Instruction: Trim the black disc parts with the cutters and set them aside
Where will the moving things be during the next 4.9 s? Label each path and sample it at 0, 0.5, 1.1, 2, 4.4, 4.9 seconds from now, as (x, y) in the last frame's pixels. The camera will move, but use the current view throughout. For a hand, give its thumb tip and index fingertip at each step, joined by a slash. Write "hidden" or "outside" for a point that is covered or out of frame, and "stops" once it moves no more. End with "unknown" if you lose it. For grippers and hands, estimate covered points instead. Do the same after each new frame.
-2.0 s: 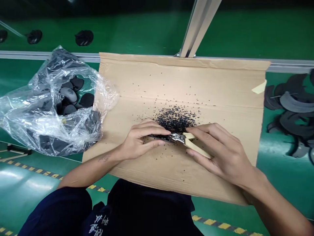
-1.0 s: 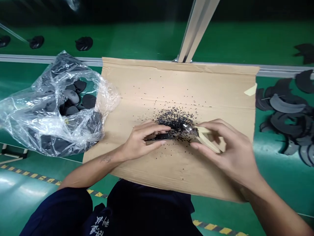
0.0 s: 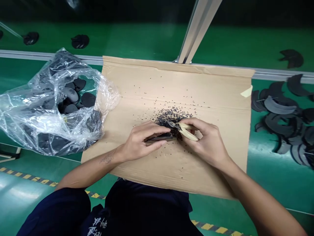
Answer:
cream-handled cutters: (184, 130) (192, 136) (197, 134) (185, 138) (218, 135) (218, 135)
black layered disc part: (160, 138) (166, 133) (166, 139) (166, 140) (105, 45) (105, 45)
black layered disc part: hidden hidden hidden hidden (268, 93) (171, 132)
left hand: (167, 141)/(171, 131) (164, 138)/(158, 130) (159, 135)/(170, 130) (160, 135)/(172, 130) (82, 90)/(87, 93) (159, 132)/(162, 124)
right hand: (182, 130)/(177, 126) (180, 137)/(180, 130) (191, 134)/(184, 122) (188, 131)/(182, 127) (253, 92)/(238, 90) (169, 139)/(167, 121)

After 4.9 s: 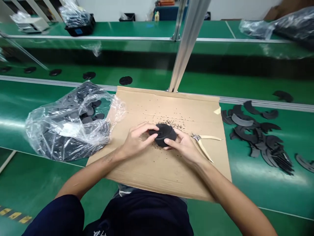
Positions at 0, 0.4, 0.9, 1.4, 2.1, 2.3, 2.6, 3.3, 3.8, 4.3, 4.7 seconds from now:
cream-handled cutters: (203, 142) (203, 142) (203, 142) (203, 142) (203, 142) (203, 142) (203, 142) (203, 142) (200, 145) (183, 142) (180, 143)
black layered disc part: (165, 134) (164, 135) (164, 137) (160, 140) (160, 143) (159, 143) (158, 143) (159, 150) (159, 141) (159, 141) (157, 138)
left hand: (156, 134)/(159, 128) (160, 135)/(161, 125) (161, 137)/(163, 128) (163, 143)/(165, 133) (161, 143)/(165, 136) (161, 143)/(164, 136) (162, 146)/(164, 138) (161, 146)/(163, 146) (160, 143)/(165, 137) (161, 144)/(169, 135) (161, 141)/(165, 134)
right hand: (163, 138)/(162, 128) (163, 139)/(163, 132) (164, 135)/(166, 139) (163, 143)/(161, 142) (163, 145)/(160, 143) (162, 145)/(160, 144) (162, 145)/(159, 144) (161, 149)/(159, 146) (190, 148)/(193, 133) (182, 142)/(181, 129) (178, 145)/(175, 130)

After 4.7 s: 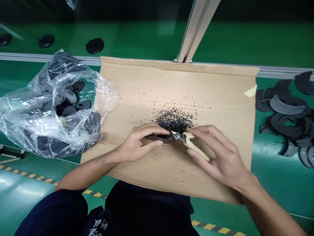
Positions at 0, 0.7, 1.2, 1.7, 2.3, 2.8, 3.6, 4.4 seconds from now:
cream-handled cutters: (189, 141) (186, 142) (187, 138) (185, 139) (185, 138) (183, 137) (188, 137) (218, 144)
black layered disc part: (158, 138) (160, 140) (158, 138) (164, 133) (162, 138) (164, 141) (166, 143) (156, 124)
left hand: (163, 142)/(170, 133) (163, 143)/(170, 135) (164, 142)/(173, 132) (160, 138)/(159, 129) (154, 135)/(167, 129) (158, 137)/(171, 130) (159, 141)/(171, 132) (143, 108)/(153, 122)
right hand: (188, 149)/(186, 129) (186, 146)/(182, 134) (185, 141)/(186, 128) (174, 141)/(178, 129) (186, 138)/(180, 126) (183, 137)/(178, 125) (184, 135)/(180, 131) (210, 141)/(220, 128)

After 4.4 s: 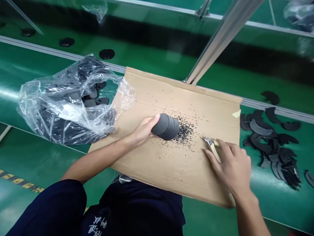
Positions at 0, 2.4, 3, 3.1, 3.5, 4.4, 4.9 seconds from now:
black layered disc part: (165, 127) (152, 62) stops
black layered disc part: hidden (254, 123) (176, 135) (177, 136) (177, 136) (175, 142) (171, 144)
left hand: (162, 111)/(164, 124) (110, 90)/(114, 91) (171, 134)/(177, 122) (171, 134)/(177, 122) (171, 135)/(178, 123) (175, 145)/(180, 135) (172, 145)/(179, 138)
right hand: (207, 147)/(214, 138) (236, 115)/(232, 114) (176, 138)/(172, 132) (176, 136)/(174, 132) (176, 136)/(175, 136) (175, 143)/(174, 141) (172, 145)/(174, 148)

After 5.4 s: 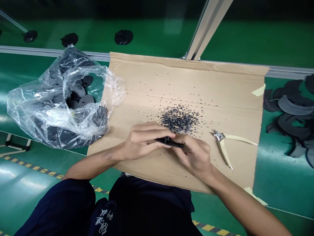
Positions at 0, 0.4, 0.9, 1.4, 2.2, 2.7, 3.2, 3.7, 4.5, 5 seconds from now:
cream-handled cutters: (225, 142) (225, 142) (225, 142) (225, 142) (198, 142) (191, 139) (189, 139) (202, 137) (197, 142) (191, 140)
black layered disc part: (170, 142) (170, 143) (163, 155) (170, 143) (167, 134) (167, 133) (167, 133) (162, 126) (169, 135) (171, 138)
left hand: (170, 143)/(177, 135) (168, 150)/(178, 138) (171, 152)/(171, 151) (167, 156)/(177, 141) (171, 141)/(175, 130) (169, 138)/(177, 128) (169, 138)/(177, 129) (167, 132)/(171, 122) (165, 133)/(175, 128) (168, 137)/(178, 130)
right hand: (172, 142)/(172, 146) (171, 143)/(172, 145) (170, 154)/(162, 150) (170, 149)/(169, 147) (198, 149)/(197, 133) (191, 145)/(192, 129) (191, 142)/(191, 131) (196, 140)/(197, 128) (197, 146)/(199, 129) (191, 141)/(190, 126)

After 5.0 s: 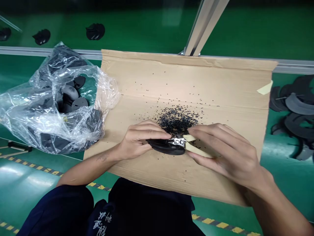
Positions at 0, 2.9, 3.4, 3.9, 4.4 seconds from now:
cream-handled cutters: (190, 144) (227, 150) stops
black layered disc part: (166, 146) (122, 43) stops
small black plastic strip: hidden hidden outside outside (174, 153)
right hand: (189, 147)/(187, 132) outside outside outside (174, 162)/(174, 152)

